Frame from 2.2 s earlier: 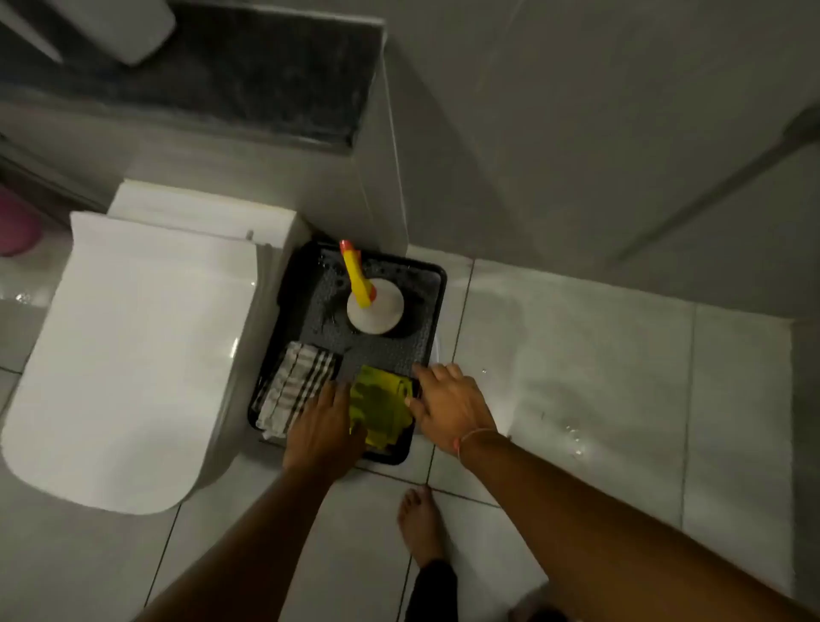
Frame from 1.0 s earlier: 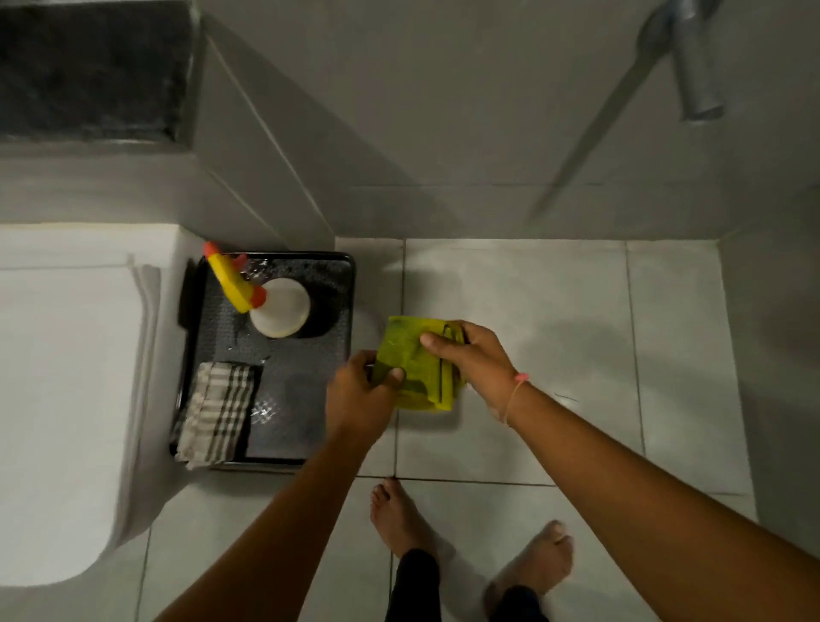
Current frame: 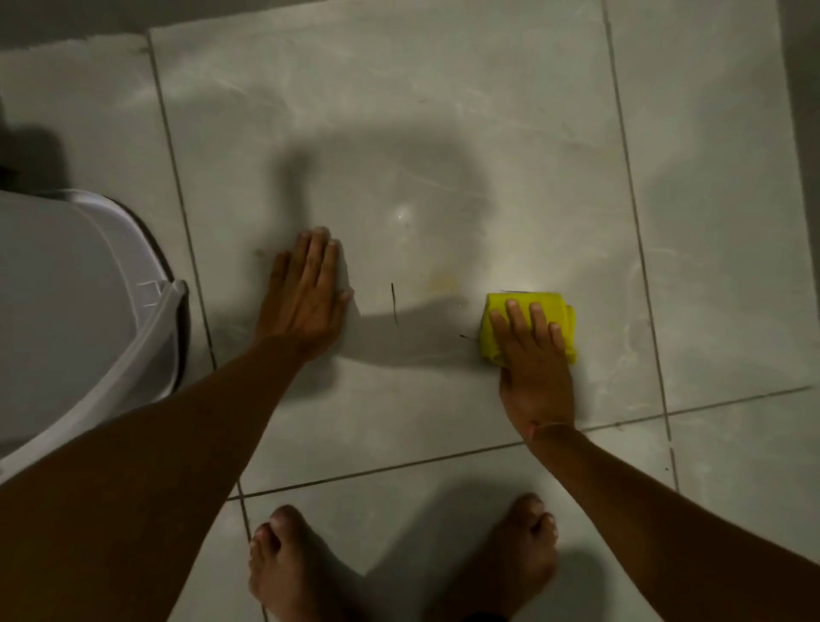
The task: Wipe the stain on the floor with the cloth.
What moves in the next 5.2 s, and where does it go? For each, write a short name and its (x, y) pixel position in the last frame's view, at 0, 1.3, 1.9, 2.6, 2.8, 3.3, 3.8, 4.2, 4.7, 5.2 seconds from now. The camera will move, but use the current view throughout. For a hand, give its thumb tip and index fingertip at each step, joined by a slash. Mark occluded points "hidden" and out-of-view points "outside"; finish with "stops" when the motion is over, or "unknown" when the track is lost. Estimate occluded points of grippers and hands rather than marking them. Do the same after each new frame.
yellow cloth: (528, 328) (526, 305) (523, 198) (478, 158) (463, 237) (440, 230) (425, 291) (434, 310) (509, 308) (477, 339)
right hand: (514, 368)/(497, 313) (531, 346)/(485, 301) (491, 239)/(504, 174) (448, 199)/(453, 135) (471, 281)/(430, 238) (421, 278)/(404, 221) (414, 340)/(387, 284) (433, 349)/(395, 308) (504, 353)/(474, 291) (458, 379)/(452, 313)

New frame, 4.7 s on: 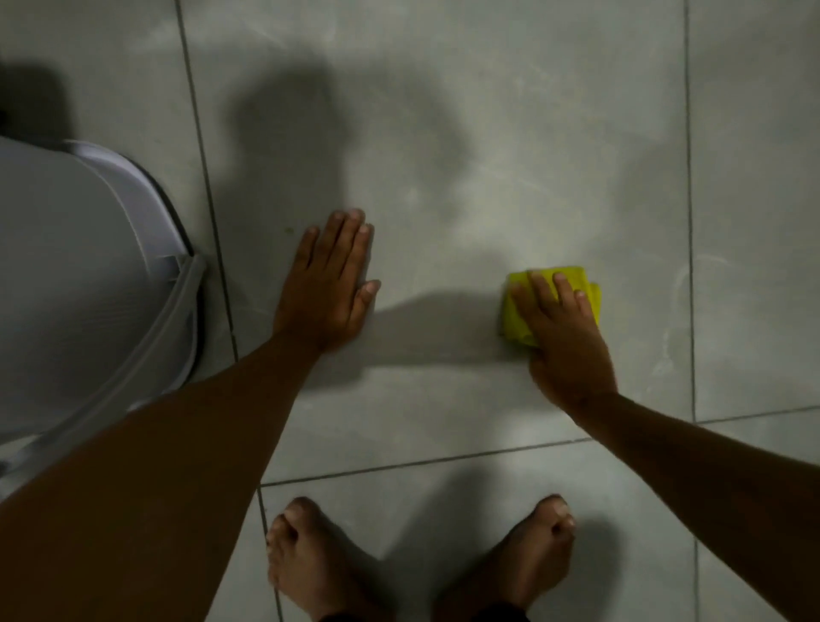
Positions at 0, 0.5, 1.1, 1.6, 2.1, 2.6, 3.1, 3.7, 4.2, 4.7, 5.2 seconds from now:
yellow cloth: (551, 307) (516, 337) (549, 345) (533, 371) (538, 366) (594, 224) (558, 127) (499, 158) (464, 121) (327, 198) (417, 235)
left hand: (371, 277)/(362, 224) (370, 278)/(361, 222) (373, 281)/(363, 227) (371, 276)/(361, 222) (369, 277)/(359, 222) (369, 277)/(359, 224) (369, 277)/(359, 224) (369, 278)/(358, 226) (351, 327)/(329, 281) (338, 331)/(298, 290) (339, 333)/(301, 293)
right hand: (542, 354)/(516, 286) (492, 377)/(492, 308) (529, 381)/(530, 313) (531, 420)/(494, 354) (546, 407)/(499, 354) (575, 259)/(579, 198) (512, 152)/(538, 88) (489, 201)/(470, 133) (430, 149)/(442, 82) (326, 241)/(280, 193) (445, 269)/(376, 246)

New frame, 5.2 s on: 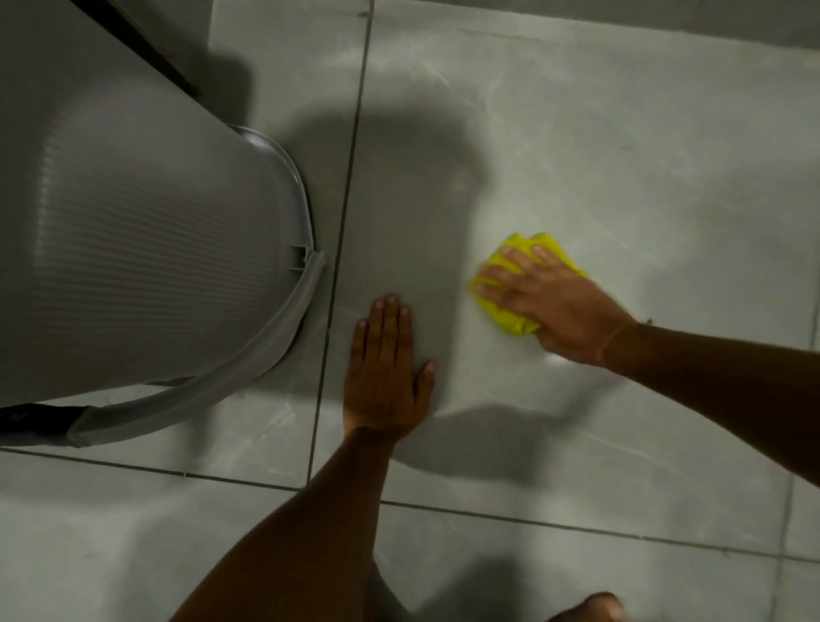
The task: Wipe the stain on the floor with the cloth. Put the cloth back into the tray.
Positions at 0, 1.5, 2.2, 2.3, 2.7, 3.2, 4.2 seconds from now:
yellow cloth: (528, 282) (602, 361) (638, 359) (598, 316) (598, 330) (568, 313) hidden
left hand: (426, 358)/(398, 310) (459, 278)/(440, 222) stops
right hand: (547, 321)/(484, 283) (566, 378)/(581, 325) (607, 369)/(621, 322) (559, 329)/(575, 284) (564, 351)/(564, 303) (537, 335)/(530, 288) unknown

